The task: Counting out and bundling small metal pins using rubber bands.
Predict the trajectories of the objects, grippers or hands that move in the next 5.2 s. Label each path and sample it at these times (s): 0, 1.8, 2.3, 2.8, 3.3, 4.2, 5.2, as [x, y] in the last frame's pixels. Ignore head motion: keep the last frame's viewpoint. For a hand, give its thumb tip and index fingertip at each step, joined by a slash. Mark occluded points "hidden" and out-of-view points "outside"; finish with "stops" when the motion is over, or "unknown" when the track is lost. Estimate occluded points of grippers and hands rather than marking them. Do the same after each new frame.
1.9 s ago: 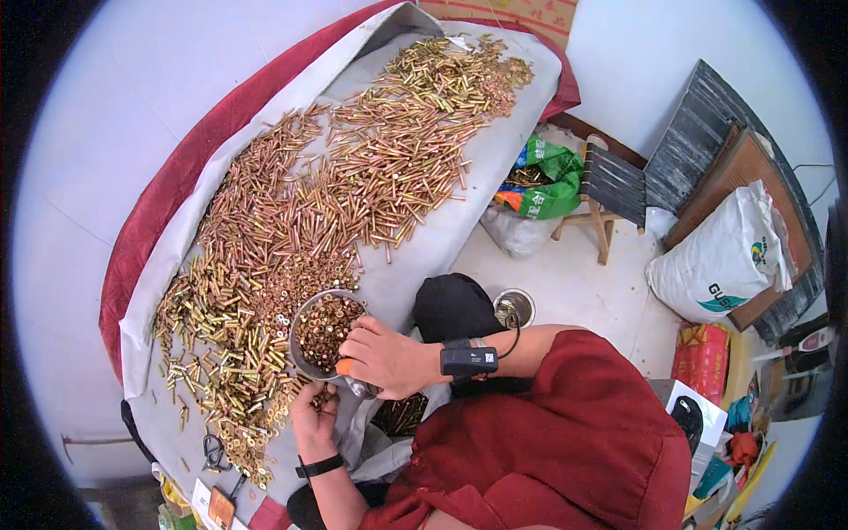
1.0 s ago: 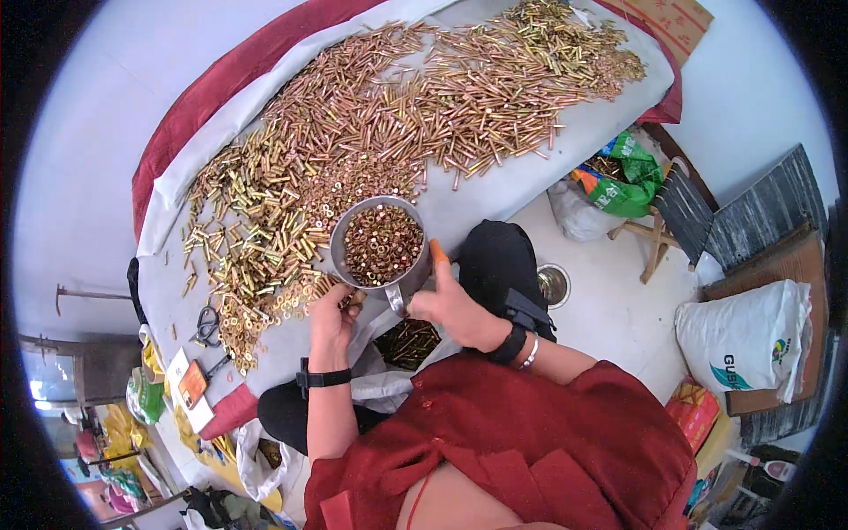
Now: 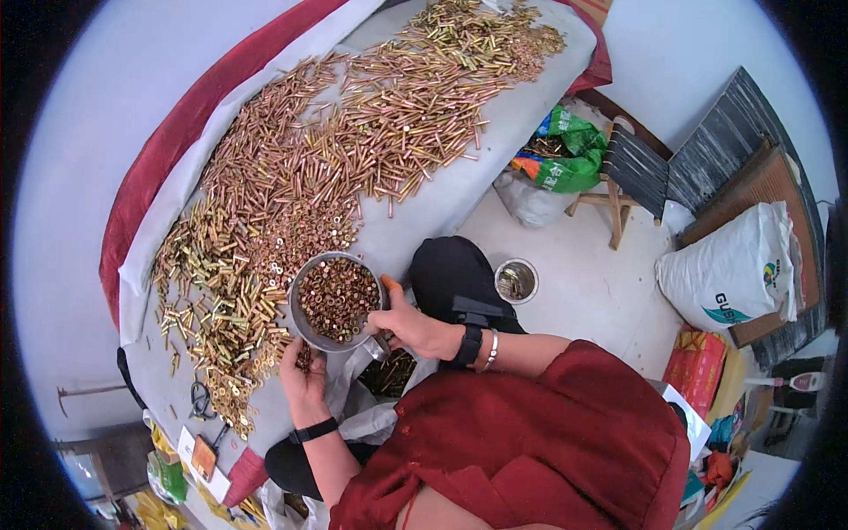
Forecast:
metal cup of nuts: [337, 302] [341, 292] [166, 373] [167, 393] stops
bunch of metal pins: [305, 356] [314, 333] [331, 329] [358, 339] [328, 353] [277, 376] [264, 379]
left hand: [296, 339]/[297, 338] [317, 324]/[323, 322] [334, 319]/[335, 320] [362, 333]/[365, 336] [311, 348]/[324, 346] [264, 357]/[269, 351] [249, 364]/[251, 364]
right hand: [365, 324]/[383, 282] [392, 277]/[367, 278] [164, 354]/[166, 353] [157, 384]/[162, 386] [227, 405]/[219, 395] [401, 289]/[384, 267] [344, 190]/[326, 183]

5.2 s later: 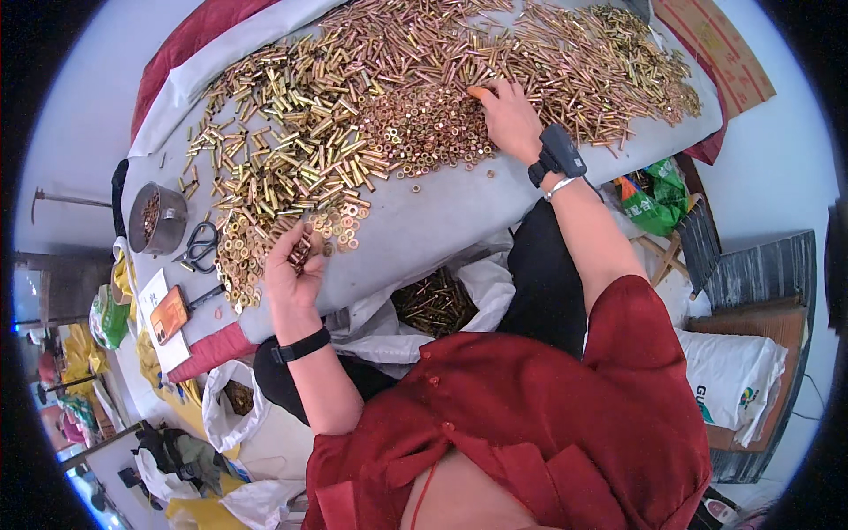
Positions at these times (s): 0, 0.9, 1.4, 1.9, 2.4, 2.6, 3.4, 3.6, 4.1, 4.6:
bunch of metal pins: [302, 250] [313, 248] [320, 241] [334, 246] [357, 260] [366, 264] [354, 255] [343, 251] [335, 246] [344, 246]
single threaded metal pin: hidden hidden [362, 199] [384, 214] [383, 233] [391, 244] [392, 244] [385, 235] [373, 224] [374, 238]
left hand: [293, 226]/[294, 227] [317, 234]/[320, 229] [340, 235]/[344, 231] [357, 245]/[356, 237] [384, 270]/[377, 258] [391, 278]/[385, 270] [381, 259]/[381, 250] [373, 251]/[368, 243] [364, 242]/[361, 232] [374, 242]/[369, 235]
right hand: [488, 107]/[476, 90] [484, 104]/[492, 83] [380, 206]/[372, 192] [400, 215]/[386, 206] [404, 225]/[387, 222] [421, 229]/[398, 229] [401, 239]/[391, 226] [390, 215]/[386, 198] [385, 209]/[385, 205] [386, 241]/[378, 227]

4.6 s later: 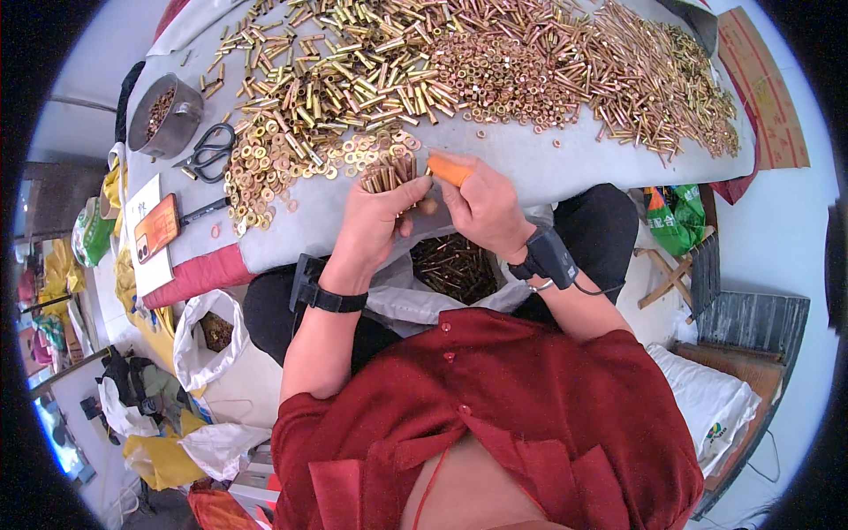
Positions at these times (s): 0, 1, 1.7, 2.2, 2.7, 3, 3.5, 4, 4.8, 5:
bunch of metal pins: [390, 176] [393, 187] [399, 192] [409, 198] [412, 201] [399, 197] [384, 189] [433, 222] [461, 210] [469, 199]
single threaded metal pin: [428, 175] [429, 181] [434, 184] [437, 190] [443, 194] [433, 190] [425, 176] [458, 228] hidden hidden
left hand: [427, 180]/[421, 172] [428, 194]/[409, 176] [433, 198]/[413, 179] [432, 205]/[415, 183] [437, 211]/[419, 190] [434, 206]/[415, 187] [422, 192]/[404, 175] [453, 237]/[441, 225] [469, 240]/[460, 231] [482, 232]/[468, 219]
right hand: [441, 182]/[438, 163] [448, 174]/[441, 161] [449, 173]/[456, 162] [455, 189]/[447, 177] [448, 183]/[452, 172] [441, 182]/[437, 172] [511, 147]/[450, 161] [473, 109]/[486, 88] [423, 103]/[426, 72] [400, 95]/[406, 66]

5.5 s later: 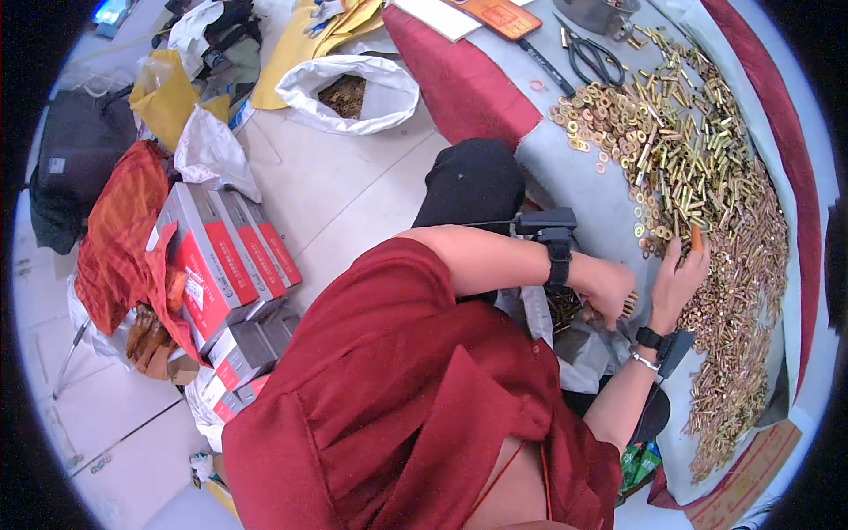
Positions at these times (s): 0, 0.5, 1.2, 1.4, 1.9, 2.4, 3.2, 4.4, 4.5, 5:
bunch of metal pins: [627, 303] [632, 257] [638, 241] [648, 236] [650, 250] [654, 259] [633, 240] [630, 224] [630, 223] [634, 237]
brass sleeve tube: hidden hidden hidden [668, 236] [676, 260] [675, 266] [673, 278] hidden hidden hidden
left hand: [604, 328]/[605, 310] [644, 275]/[644, 279] [653, 238]/[648, 245] [654, 259]/[649, 254] [649, 275]/[651, 261] [658, 279]/[657, 273] [652, 272]/[646, 260] [644, 250]/[641, 237] [642, 256]/[641, 238] [638, 273]/[640, 253]
right hand: [678, 239]/[697, 230] [681, 255]/[692, 247] [676, 231]/[685, 219] [679, 244]/[678, 235] [680, 265]/[675, 252] [678, 268]/[671, 258] [683, 291]/[682, 287] [653, 254]/[659, 258] [657, 260]/[662, 262] [640, 282]/[655, 273]

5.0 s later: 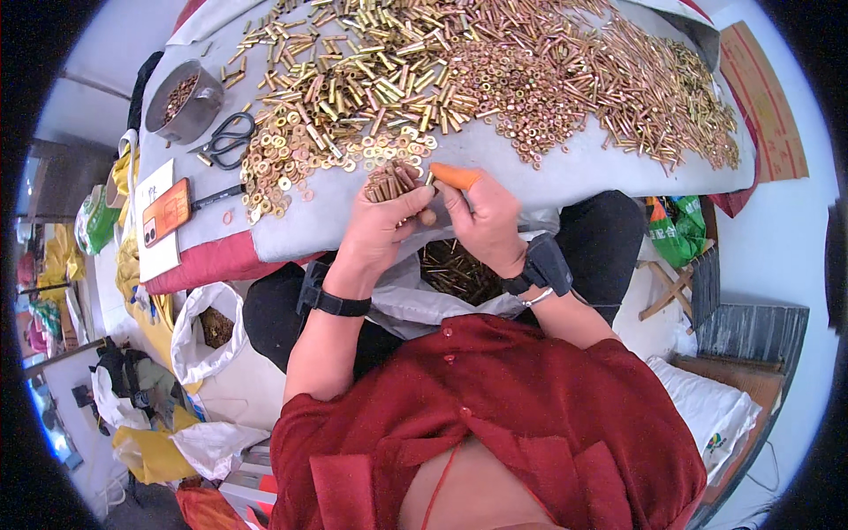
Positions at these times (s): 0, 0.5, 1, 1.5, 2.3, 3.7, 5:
bunch of metal pins: [392, 183] [399, 182] [427, 170] [450, 172] [449, 204] [414, 201] hidden
single threaded metal pin: [429, 180] [435, 174] [463, 170] [473, 173] [471, 206] [455, 191] hidden
left hand: [431, 194]/[416, 178] [434, 183]/[420, 174] [460, 184]/[447, 162] [468, 191]/[452, 172] [463, 225]/[453, 207] [454, 209]/[440, 194] [492, 232]/[473, 201]
right hand: [446, 191]/[442, 172] [500, 140]/[510, 129] [478, 157]/[477, 153] [483, 162]/[477, 150] [484, 197]/[477, 193] [492, 168]/[457, 174] [294, 293]/[268, 217]

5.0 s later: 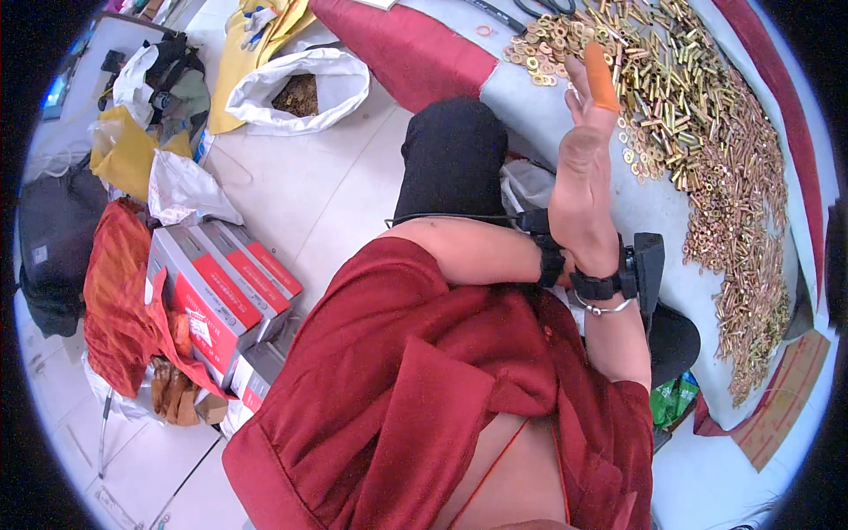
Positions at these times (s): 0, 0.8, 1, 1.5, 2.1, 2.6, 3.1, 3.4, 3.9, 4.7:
bunch of metal pins: hidden hidden hidden hidden hidden hidden hidden [624, 233] [631, 229] [622, 190]
left hand: [631, 268]/[645, 237] [633, 307]/[658, 254] [656, 216]/[621, 121] [704, 119]/[573, 13] [657, 266]/[663, 205] [638, 284]/[652, 250] [608, 292]/[623, 272] [621, 272]/[630, 256] [636, 263]/[636, 248] [636, 207]/[634, 204]
right hand: [580, 154]/[590, 84] [726, 200]/[632, 22] [409, 326]/[353, 261] [684, 130]/[573, 45] [456, 204]/[440, 184] [449, 210]/[405, 159] [474, 205]/[485, 128] [602, 280]/[622, 251] [652, 267]/[653, 250] [659, 250]/[655, 251]

